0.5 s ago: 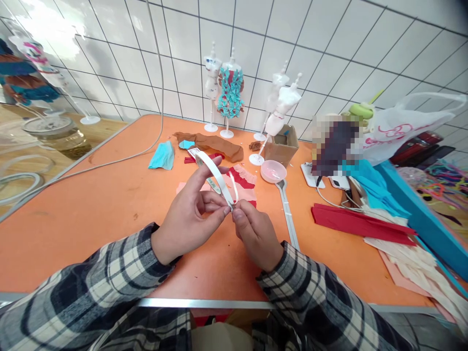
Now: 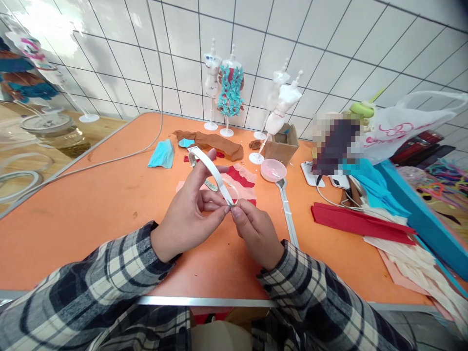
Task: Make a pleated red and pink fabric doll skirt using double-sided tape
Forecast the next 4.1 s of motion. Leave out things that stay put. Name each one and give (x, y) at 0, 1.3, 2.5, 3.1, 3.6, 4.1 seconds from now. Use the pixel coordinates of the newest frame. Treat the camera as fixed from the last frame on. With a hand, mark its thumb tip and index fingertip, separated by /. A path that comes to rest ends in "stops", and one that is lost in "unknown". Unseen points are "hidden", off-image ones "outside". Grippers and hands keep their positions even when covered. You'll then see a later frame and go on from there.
white double-sided tape roll: (208, 168) (197, 168) (201, 169) (197, 167) (199, 169) (205, 173)
black thread snips: (230, 205) (229, 204) (257, 210) (228, 203) stops
left hand: (232, 208)/(219, 149) (224, 189)/(203, 143) (232, 206)/(210, 141) (225, 200)/(208, 142) (226, 203)/(212, 145) (227, 204)/(214, 149)
right hand: (232, 209)/(235, 224) (229, 210)/(232, 225) (240, 209)/(240, 215) (235, 207)/(230, 223) stops

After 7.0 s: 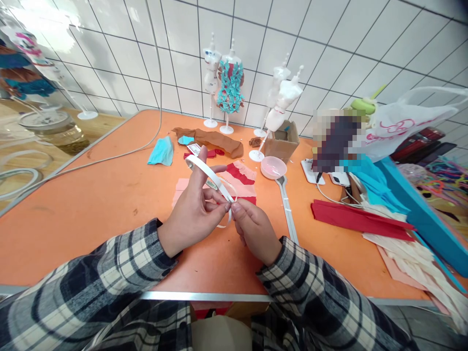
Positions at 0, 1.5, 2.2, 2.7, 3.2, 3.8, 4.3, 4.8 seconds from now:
white double-sided tape roll: (205, 171) (160, 155) (211, 171) (199, 167) (201, 167) (197, 168) stops
black thread snips: (233, 202) (250, 226) (270, 206) (259, 206) (253, 200) (230, 204) stops
left hand: (234, 205)/(210, 146) (204, 178)/(159, 121) (236, 208)/(222, 147) (230, 199)/(212, 142) (230, 199)/(210, 140) (227, 201)/(208, 139) (228, 202)/(205, 141) (231, 205)/(207, 143)
right hand: (233, 204)/(234, 221) (237, 230)/(237, 229) (251, 201)/(254, 206) (240, 206)/(243, 213) (244, 199)/(250, 190) (237, 203)/(239, 225) (236, 205)/(241, 224) (233, 206)/(239, 223)

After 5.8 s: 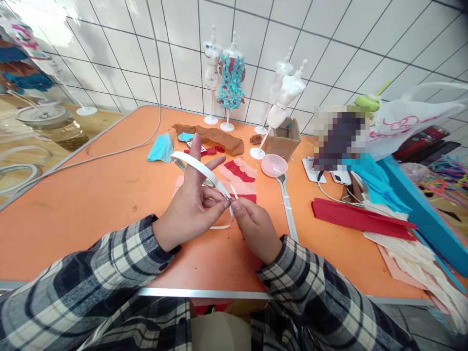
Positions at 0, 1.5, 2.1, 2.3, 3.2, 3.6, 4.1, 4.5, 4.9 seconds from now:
white double-sided tape roll: (195, 168) (198, 174) (198, 172) (200, 171) (194, 166) (195, 167) (196, 167) (186, 159) (200, 170)
black thread snips: (232, 201) (235, 199) (232, 199) (234, 199) (231, 197) (229, 198) (250, 208) (264, 266) (251, 208)
left hand: (234, 204)/(195, 136) (241, 209)/(200, 136) (239, 209)/(202, 136) (233, 197)/(205, 137) (227, 192)/(203, 139) (224, 193)/(201, 138) (224, 189)/(202, 136) (212, 177)/(197, 133) (228, 197)/(211, 142)
right hand: (232, 202)/(235, 221) (238, 197)/(235, 216) (236, 198)/(236, 219) (236, 199)/(239, 219) (233, 200)/(238, 219) (230, 203)/(240, 219) (248, 210)/(248, 224) (264, 315)/(272, 307) (235, 211)/(233, 211)

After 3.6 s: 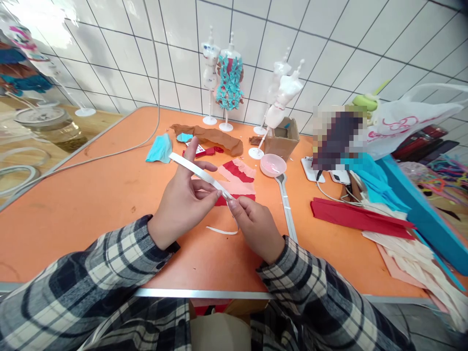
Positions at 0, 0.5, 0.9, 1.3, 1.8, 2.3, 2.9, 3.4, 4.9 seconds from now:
white double-sided tape roll: (192, 168) (194, 167) (183, 159) (198, 170) (201, 170) (194, 167) (198, 170) (196, 175) (137, 167)
black thread snips: (227, 198) (248, 208) (263, 266) (249, 207) (256, 197) (226, 205) (229, 202) stops
left hand: (222, 193)/(199, 139) (221, 189)/(200, 137) (209, 177)/(194, 133) (225, 197)/(208, 142) (230, 206)/(213, 145) (225, 201)/(207, 143) (225, 207)/(209, 147) (230, 207)/(209, 145) (189, 162)/(174, 155)
right hand: (229, 203)/(238, 219) (245, 210)/(246, 224) (262, 316)/(270, 308) (233, 211)/(232, 211) (240, 201)/(240, 203) (231, 207)/(230, 223) (231, 207)/(233, 222) (229, 207)/(233, 218) (227, 210)/(228, 218)

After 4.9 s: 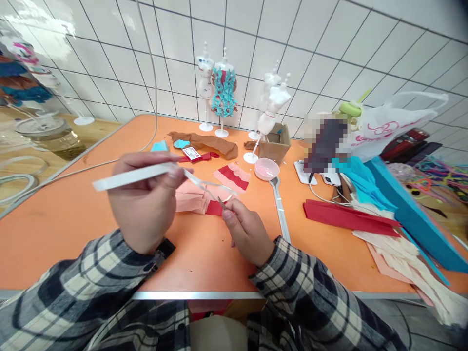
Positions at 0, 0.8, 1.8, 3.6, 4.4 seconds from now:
white double-sided tape roll: (137, 176) (162, 108) (127, 109) (103, 194) (105, 173)
black thread snips: (222, 204) (212, 258) (240, 201) (246, 202) (246, 202)
thin white tape strip: hidden hidden hidden (288, 214) (277, 210)
left hand: (184, 171)/(170, 164) (200, 125)/(192, 120) (191, 147)/(181, 139) (78, 172)/(86, 205) (143, 180)/(142, 177)
right hand: (221, 214)/(223, 221) (213, 229)/(199, 223) (244, 197)/(238, 186) (291, 201)/(289, 194) (282, 190)/(278, 193)

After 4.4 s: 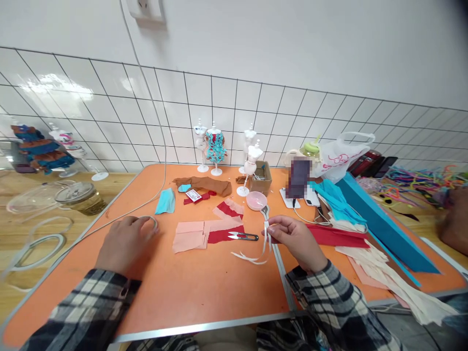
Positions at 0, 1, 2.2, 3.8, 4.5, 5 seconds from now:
black thread snips: (243, 236) (243, 236) (243, 236) (256, 242) (259, 241) (253, 240)
red and pink fabric strip: (223, 231) (223, 231) (223, 231) (223, 231) (226, 283) (226, 258)
large pink fabric piece: (189, 236) (189, 236) (189, 236) (174, 221) (178, 220) (178, 220)
small pink fabric piece: hidden hidden hidden (189, 221) (205, 210) (205, 210)
thin white tape strip: (265, 242) (288, 235) (221, 234) (274, 242) (284, 218) (305, 238)
thin white tape strip: (269, 240) (273, 206) hidden (281, 228) stops
left hand: (163, 229)/(162, 225) (184, 234)/(177, 240) (217, 245)/(223, 235) (176, 232)/(182, 224) (220, 267)/(220, 276) (216, 263)/(221, 253)
right hand: (265, 228)/(265, 227) (274, 207)/(274, 207) (257, 219)/(254, 214) (262, 268)/(267, 240) (269, 243)/(288, 218) (302, 235)/(297, 237)

